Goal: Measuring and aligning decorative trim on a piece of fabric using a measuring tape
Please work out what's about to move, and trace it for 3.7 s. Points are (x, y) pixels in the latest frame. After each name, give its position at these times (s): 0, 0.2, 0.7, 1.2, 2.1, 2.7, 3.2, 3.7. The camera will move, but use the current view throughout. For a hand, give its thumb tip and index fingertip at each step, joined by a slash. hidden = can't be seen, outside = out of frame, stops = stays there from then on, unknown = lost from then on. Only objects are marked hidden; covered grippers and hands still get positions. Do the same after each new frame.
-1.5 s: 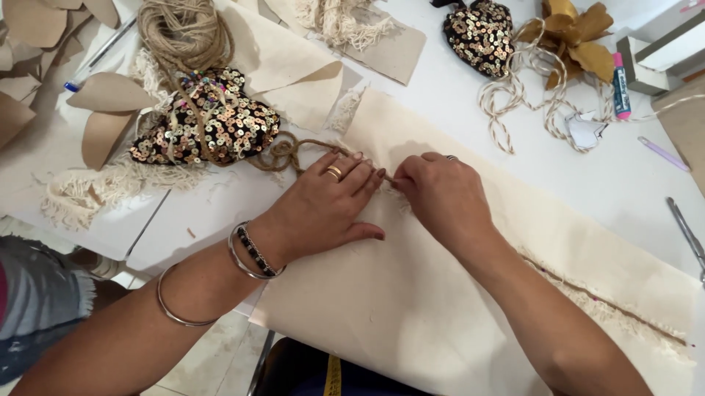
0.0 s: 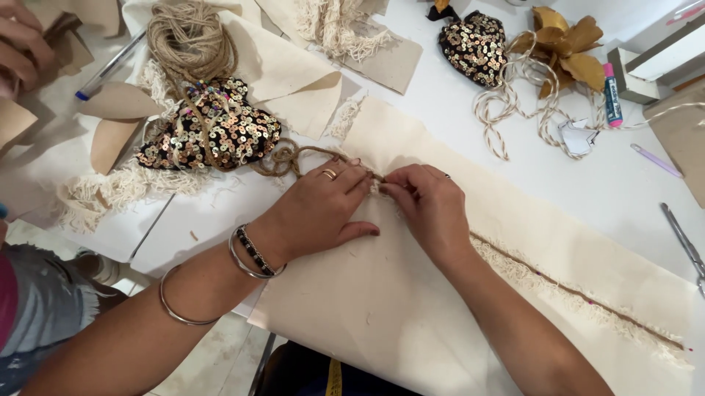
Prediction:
brown jute cord: (476, 236) (482, 241) (478, 238) (479, 241) (497, 241) (514, 249) (542, 262) (536, 258)
left hand: (382, 229)/(371, 178) (376, 227)/(367, 177) (377, 224)/(367, 176) (377, 224)/(373, 174) (398, 235)/(406, 180) (434, 271)/(450, 207) (490, 306)/(515, 237) (464, 306)/(485, 234)
right hand: (386, 187)/(392, 184) (393, 187)/(395, 184) (400, 186)/(398, 188) (392, 192)/(393, 186) (502, 272)/(522, 204) (511, 319)/(533, 249) (556, 339)/(587, 275) outside

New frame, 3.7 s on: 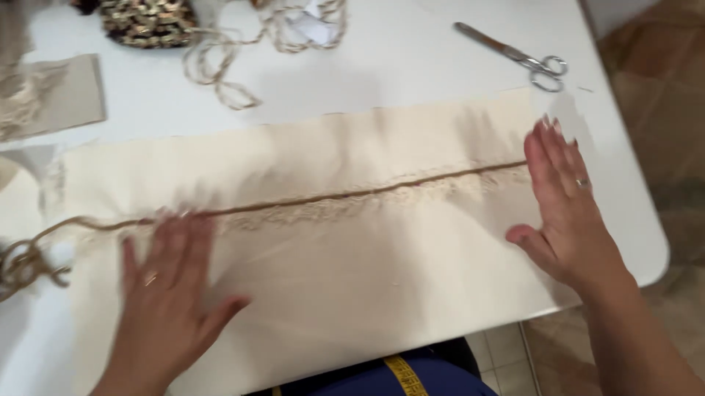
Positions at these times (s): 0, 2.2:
brown jute cord: (303, 200) (253, 219)
left hand: (247, 300)/(211, 225) (99, 294)/(96, 270)
right hand: (504, 240)/(518, 146) (395, 247)/(398, 193)

